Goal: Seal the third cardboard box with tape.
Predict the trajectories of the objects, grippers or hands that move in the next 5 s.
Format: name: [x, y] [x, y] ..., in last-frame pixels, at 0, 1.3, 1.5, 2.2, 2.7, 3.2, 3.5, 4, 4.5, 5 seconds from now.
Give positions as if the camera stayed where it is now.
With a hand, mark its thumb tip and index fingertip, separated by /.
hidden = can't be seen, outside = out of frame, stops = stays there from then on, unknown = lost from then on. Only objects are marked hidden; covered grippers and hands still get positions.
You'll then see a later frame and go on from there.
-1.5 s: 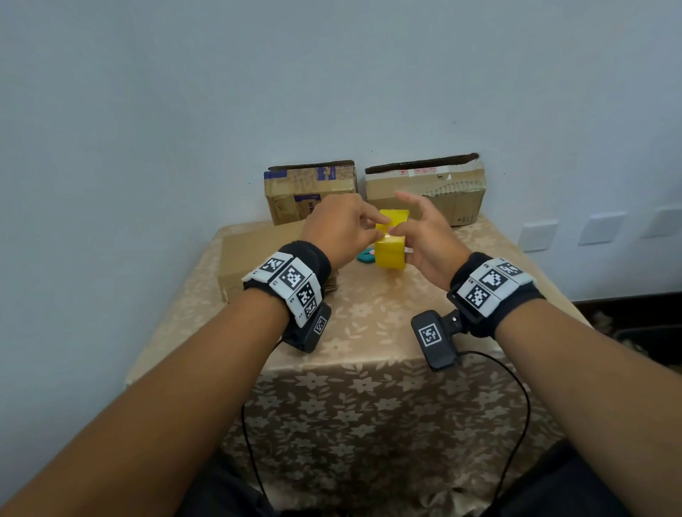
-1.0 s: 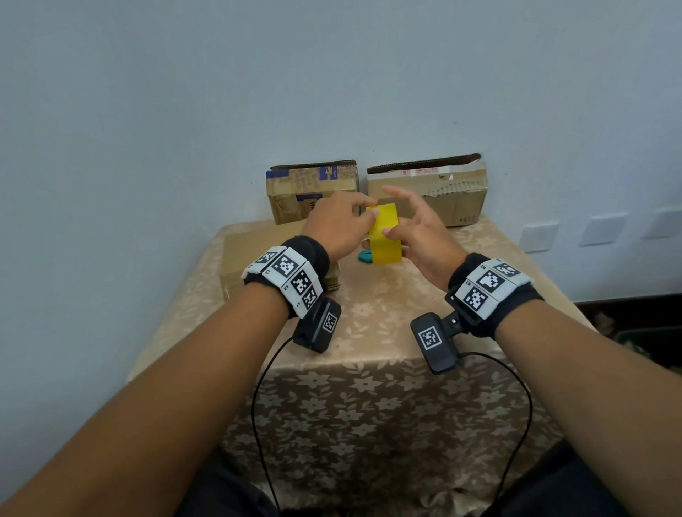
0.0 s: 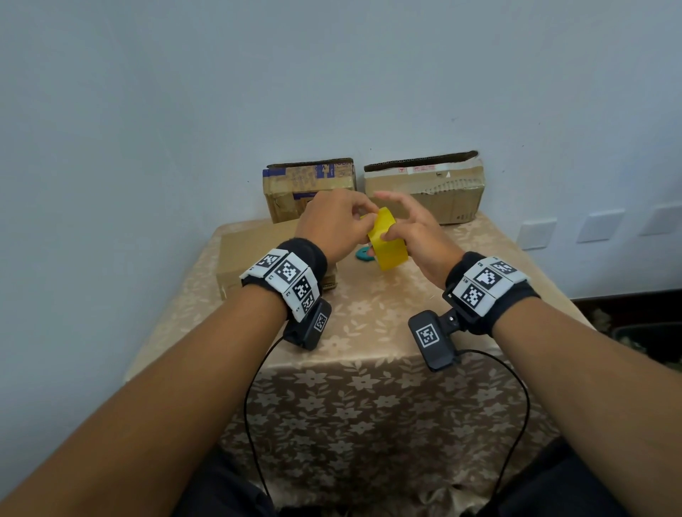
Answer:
yellow tape roll: [388, 239] [390, 250] [391, 251] [392, 249] [377, 221] [378, 215] stops
left hand: [378, 212]/[383, 214] [368, 223]/[364, 221] [369, 229]/[362, 235] [370, 228]/[368, 230] [369, 193]/[361, 223] [371, 203]/[369, 222] [375, 205]/[366, 226] [364, 216]/[366, 232] [373, 213]/[371, 230] [381, 216]/[380, 231]
right hand: [385, 239]/[375, 197] [387, 245]/[367, 214] [385, 246]/[370, 211] [383, 238]/[373, 209] [373, 230]/[387, 185] [380, 230]/[391, 182] [378, 231]/[391, 181] [378, 232]/[389, 181] [381, 224]/[387, 178] [385, 214]/[387, 176]

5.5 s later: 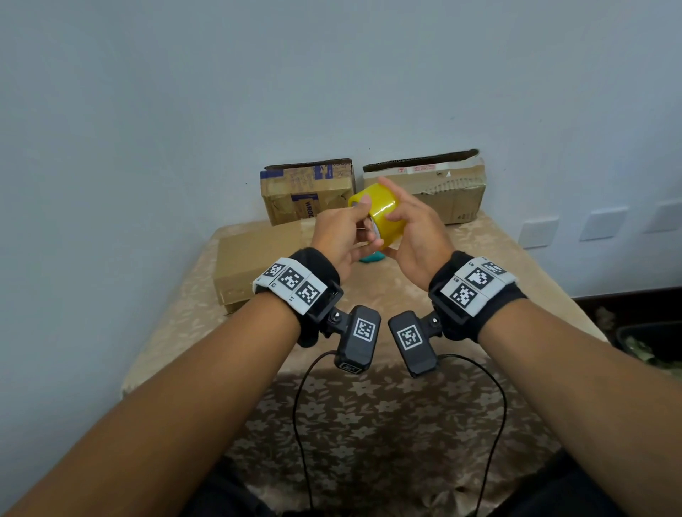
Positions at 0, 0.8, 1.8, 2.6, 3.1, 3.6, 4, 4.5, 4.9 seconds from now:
yellow tape roll: [377, 213] [380, 214] [383, 211] [376, 212] [379, 205] [377, 199] [378, 194] [376, 187] [372, 196]
left hand: [370, 198]/[374, 216] [376, 199]/[382, 217] [354, 210]/[383, 219] [367, 204]/[374, 215] [375, 195]/[381, 210] [369, 199]/[377, 213] [367, 195]/[372, 208] [361, 190]/[367, 210] [358, 191]/[363, 205]
right hand: [387, 220]/[377, 179] [392, 232]/[382, 190] [395, 225]/[386, 180] [384, 222]/[382, 185] [388, 216]/[384, 183] [379, 209]/[376, 217] [384, 217]/[381, 218] [371, 206]/[379, 201] [376, 198]/[376, 214]

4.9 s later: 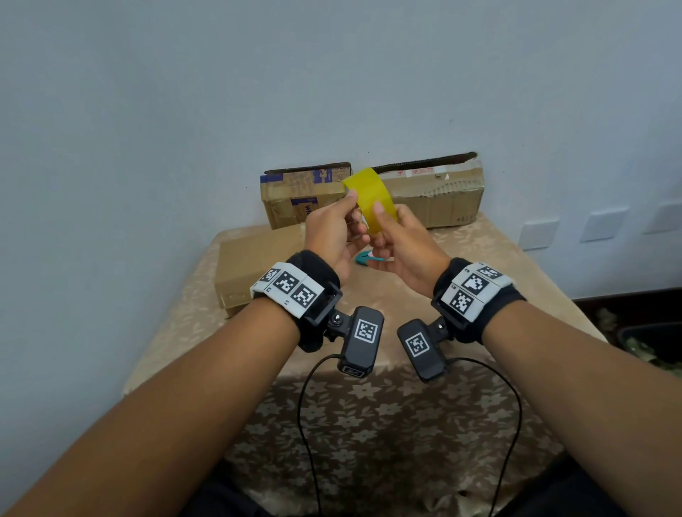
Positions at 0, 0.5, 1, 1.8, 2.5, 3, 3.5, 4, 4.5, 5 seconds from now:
yellow tape roll: [371, 199] [371, 198] [369, 198] [375, 187] [359, 202] [360, 206] [356, 202] [358, 205] [353, 199] [356, 205]
left hand: [357, 194]/[361, 209] [359, 193]/[364, 209] [358, 194]/[364, 212] [361, 198]/[373, 206] [368, 192]/[370, 221] [361, 202]/[371, 224] [358, 196]/[363, 214] [357, 201]/[367, 220] [354, 196]/[361, 215] [354, 202]/[364, 221]
right hand: [374, 202]/[375, 218] [371, 211]/[373, 220] [368, 209]/[369, 218] [374, 223]/[379, 200] [373, 209]/[377, 201] [377, 216]/[378, 199] [368, 213]/[369, 195] [373, 216]/[375, 197] [366, 216]/[368, 191] [369, 216]/[371, 196]

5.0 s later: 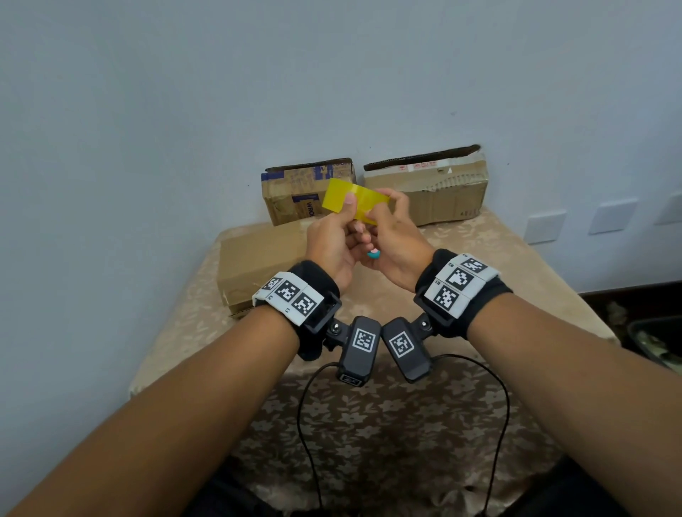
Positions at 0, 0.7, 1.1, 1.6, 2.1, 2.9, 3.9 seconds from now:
yellow tape roll: [356, 201] [356, 199] [355, 200] [358, 198] [353, 192] [346, 178] [353, 178]
left hand: [355, 198]/[365, 217] [353, 195]/[362, 211] [354, 195]/[365, 214] [350, 196]/[363, 208] [352, 186]/[362, 209] [367, 187]/[366, 221] [371, 193]/[375, 222]
right hand: [369, 211]/[372, 192] [363, 225]/[371, 190] [367, 210]/[369, 190] [372, 207]/[374, 188] [362, 201]/[374, 176] [369, 209]/[375, 218] [371, 207]/[372, 215]

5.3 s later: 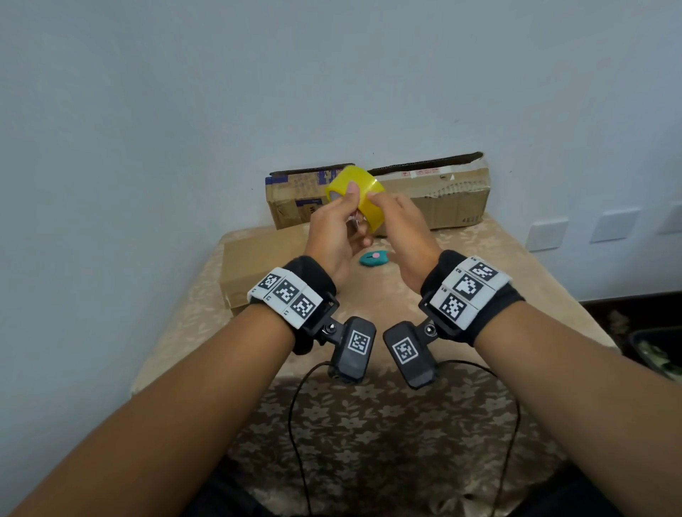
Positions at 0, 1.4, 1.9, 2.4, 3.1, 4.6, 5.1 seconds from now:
yellow tape roll: [356, 196] [365, 192] [356, 194] [358, 190] [363, 188] stops
left hand: [356, 186]/[360, 211] [365, 192]/[363, 211] [360, 201]/[355, 215] stops
right hand: [369, 197]/[366, 210] [368, 203]/[373, 202] [372, 195]/[363, 188] [372, 193]/[366, 189] [365, 197]/[366, 206] [368, 193]/[357, 196] [368, 197]/[359, 204]

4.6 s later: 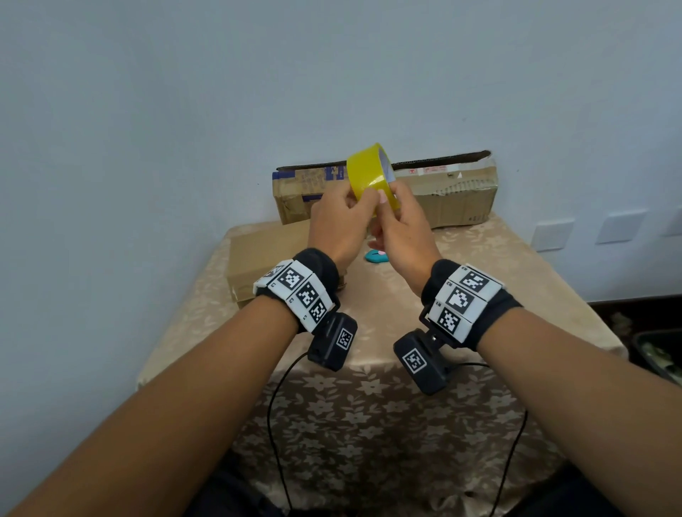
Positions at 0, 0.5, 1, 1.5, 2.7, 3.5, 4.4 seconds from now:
left hand: [371, 188]/[367, 211] [367, 192]/[367, 213] [363, 189]/[364, 213] [362, 185]/[360, 213] [353, 188]/[347, 210] [362, 186]/[358, 216] [353, 189]/[350, 212]
right hand: [377, 189]/[365, 191] [377, 192]/[367, 199] [378, 190]/[368, 196] [380, 191]/[370, 197] [375, 194]/[369, 198] [379, 195]/[372, 198] [377, 198]/[374, 202]

